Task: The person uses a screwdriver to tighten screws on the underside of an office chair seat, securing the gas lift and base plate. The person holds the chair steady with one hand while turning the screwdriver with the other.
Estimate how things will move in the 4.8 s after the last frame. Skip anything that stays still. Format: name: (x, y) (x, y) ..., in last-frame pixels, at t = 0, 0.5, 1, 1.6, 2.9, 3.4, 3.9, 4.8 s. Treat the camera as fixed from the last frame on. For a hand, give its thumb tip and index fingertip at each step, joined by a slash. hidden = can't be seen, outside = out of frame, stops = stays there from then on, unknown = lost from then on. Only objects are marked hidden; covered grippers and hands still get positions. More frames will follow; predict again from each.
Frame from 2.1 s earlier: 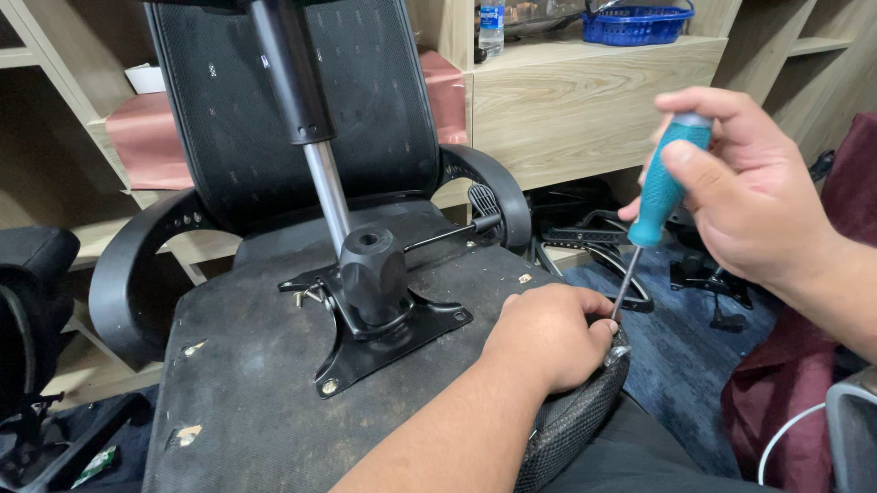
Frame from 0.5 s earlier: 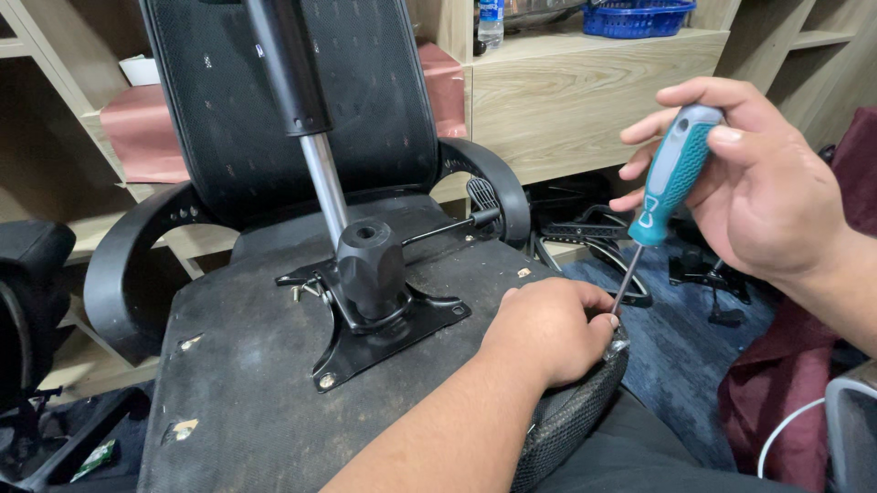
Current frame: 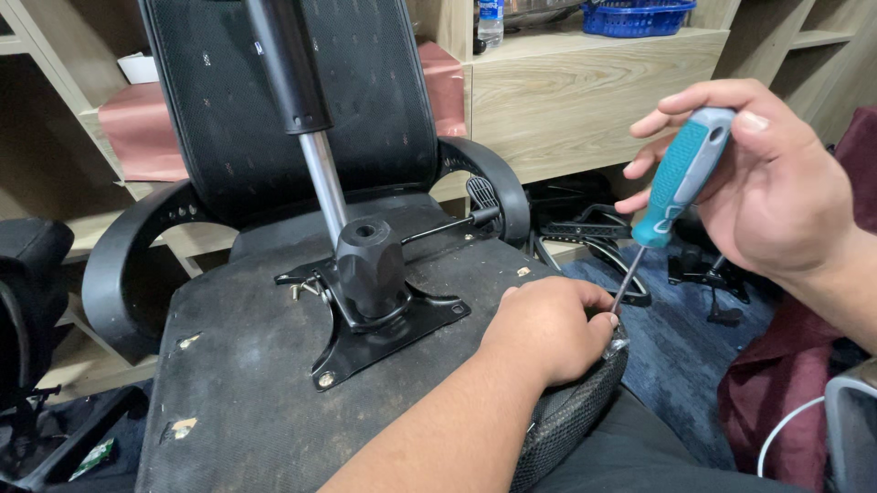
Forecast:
teal and grey screwdriver: (663, 205) (663, 202) (658, 204) (653, 203) (658, 209) (655, 203) (646, 205) (634, 202)
right hand: (730, 123)/(684, 111) (718, 120)/(673, 107) (700, 134)/(669, 105) (711, 137)/(672, 107) (711, 134)/(674, 105) (706, 150)/(672, 108) (684, 157)/(661, 101) (679, 139)/(646, 108)

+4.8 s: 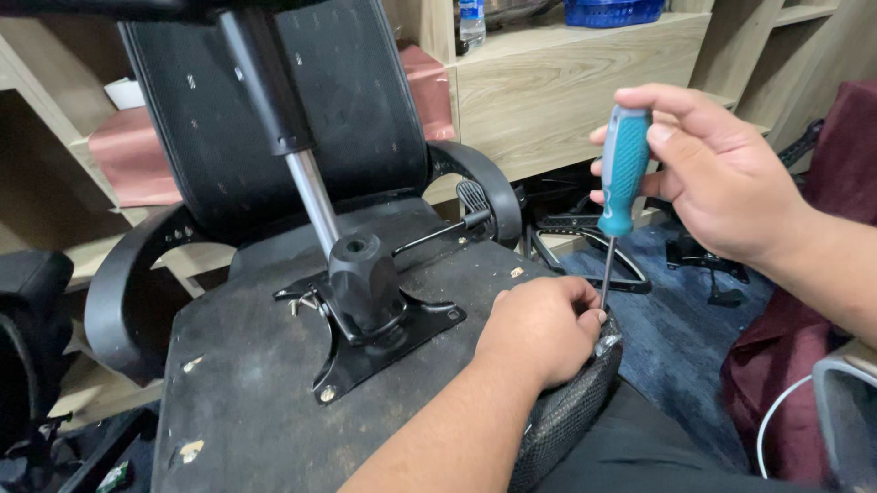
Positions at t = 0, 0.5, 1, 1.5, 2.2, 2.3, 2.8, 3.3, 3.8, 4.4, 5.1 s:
teal and grey screwdriver: (619, 196) (627, 195) (631, 197) (636, 203) (640, 206) (644, 207) (617, 211) (625, 209) (641, 200) (628, 163) (611, 184)
left hand: (602, 318)/(595, 316) (600, 315)/(595, 313) (601, 318)/(596, 315) (601, 316)/(593, 321) (602, 320)/(596, 322) (602, 319)/(597, 323) (605, 320)/(596, 323) (601, 318)/(596, 320) (603, 318)/(596, 312) (557, 331)/(533, 308) (518, 355)/(512, 337)
right hand: (660, 131)/(625, 102) (664, 137)/(631, 99) (668, 139)/(639, 100) (666, 142)/(639, 105) (638, 155)/(625, 111) (631, 158)/(632, 114) (618, 168)/(592, 124) (616, 162)/(601, 122) (604, 187)/(621, 125) (654, 133)/(665, 116) (627, 174)/(657, 109)

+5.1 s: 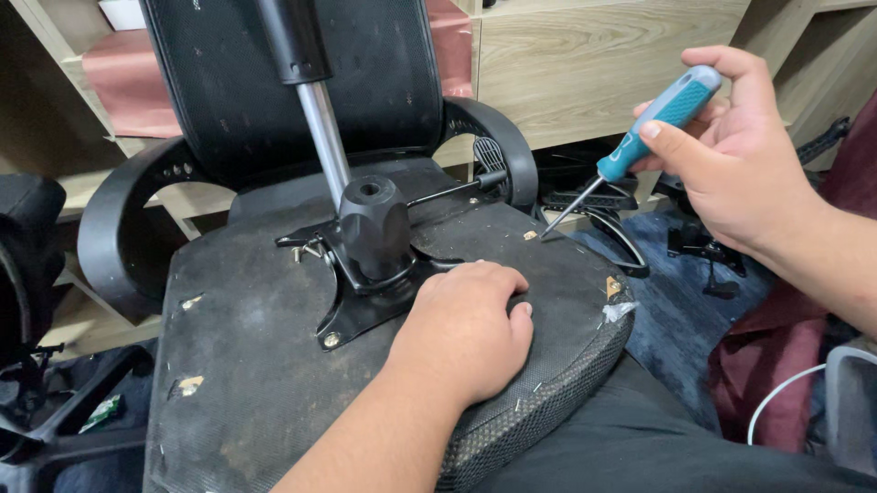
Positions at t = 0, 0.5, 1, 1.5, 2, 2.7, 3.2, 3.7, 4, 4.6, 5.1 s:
teal and grey screwdriver: (634, 145) (592, 158) (584, 171) (578, 183) (611, 158) (636, 148) (635, 146) (639, 140) (641, 138) (642, 132) (638, 131)
small metal screw: (297, 253) (297, 253) hidden hidden hidden hidden hidden hidden hidden hidden (537, 214)
left hand: (525, 310)/(518, 294) (511, 359)/(467, 360) (293, 249)/(275, 231) (294, 260)/(262, 249) (472, 37)/(460, 45) (518, 232)/(531, 216) (532, 228)/(545, 219) (529, 231)/(541, 225) (528, 234)/(539, 230) stops
right hand: (653, 134)/(693, 66) (618, 155)/(639, 84) (612, 166)/(617, 96) (613, 174)/(602, 121) (636, 140)/(670, 67) (656, 122)/(690, 68) (657, 120)/(689, 65) (664, 115)/(696, 63) stops

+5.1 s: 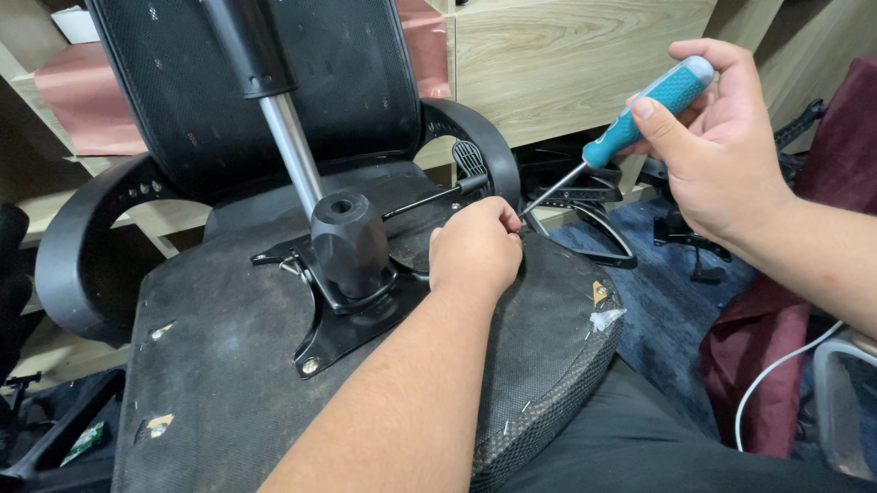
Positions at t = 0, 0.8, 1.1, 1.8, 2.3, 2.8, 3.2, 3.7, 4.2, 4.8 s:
teal and grey screwdriver: (618, 133) (609, 142) (606, 143) (600, 141) (603, 141) (578, 134) (531, 127) (532, 133) (548, 147) (574, 137)
small metal screw: (519, 219) (514, 229) (514, 230) (514, 230) (515, 230) (516, 223) (515, 226) (514, 234) stops
left hand: (514, 238)/(515, 235) (514, 239)/(511, 226) (514, 239)/(512, 229) (512, 240)/(513, 232) (511, 237)/(512, 232) (523, 230)/(518, 233) (519, 227)/(518, 225) (511, 236)/(520, 228) (518, 245)/(529, 238) (497, 257)/(522, 231)
right hand: (643, 110)/(676, 61) (628, 120)/(658, 70) (623, 123)/(654, 68) (620, 125)/(648, 42) (619, 128)/(652, 48) (596, 100)/(599, 23) (534, 59)/(514, 33) (558, 67)/(522, 40) (531, 102)/(534, 66) (580, 83)/(576, 57)

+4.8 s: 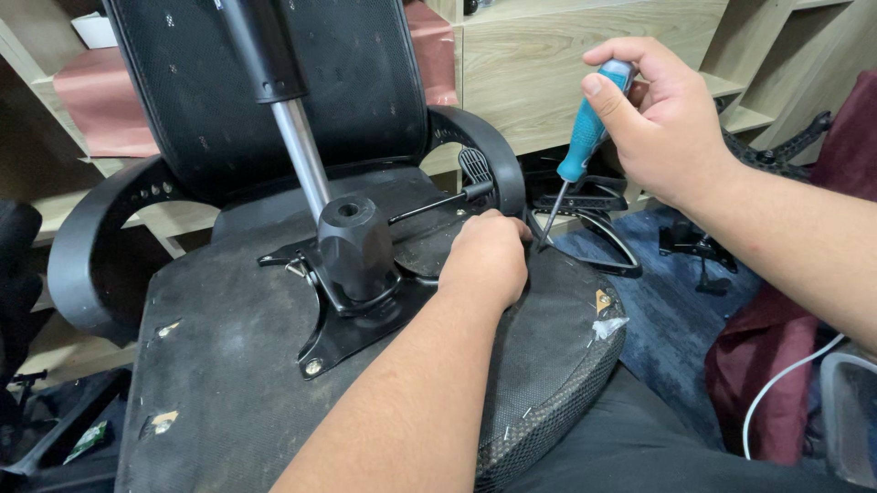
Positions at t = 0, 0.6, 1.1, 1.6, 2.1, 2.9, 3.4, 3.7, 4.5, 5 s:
teal and grey screwdriver: (582, 145) (585, 146) (582, 147) (588, 131) (579, 131) (575, 134) (568, 129) (556, 131) stops
small metal screw: (525, 245) (521, 241) (519, 241) (517, 241) (515, 237) (520, 236) (523, 229) stops
left hand: (504, 263)/(529, 237) (513, 246)/(513, 230) (509, 247)/(520, 242) (521, 245)/(520, 240) (522, 247)/(516, 230) (522, 245)/(520, 234) (527, 235)/(524, 235) stops
right hand: (588, 92)/(586, 67) (592, 91)/(590, 66) (589, 94)/(587, 70) (611, 69)/(617, 51) (600, 77)/(606, 48) (590, 84)/(593, 48) (581, 70)/(572, 33) (589, 76)/(566, 34) (567, 79)/(562, 48) (565, 72)/(555, 43)

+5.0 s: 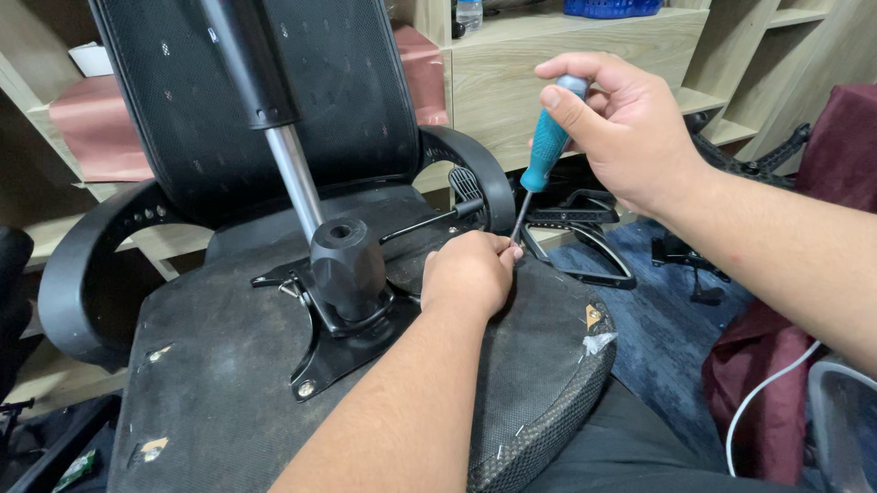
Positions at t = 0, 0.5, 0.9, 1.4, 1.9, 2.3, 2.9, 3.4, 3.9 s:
right hand: (545, 98)/(535, 71) (535, 118)/(544, 74) (540, 103)/(525, 70) (527, 110)/(507, 69) (542, 106)/(527, 61) (560, 99)/(533, 62) (552, 97)/(527, 56) (557, 97)/(534, 69) (558, 93)/(533, 55)

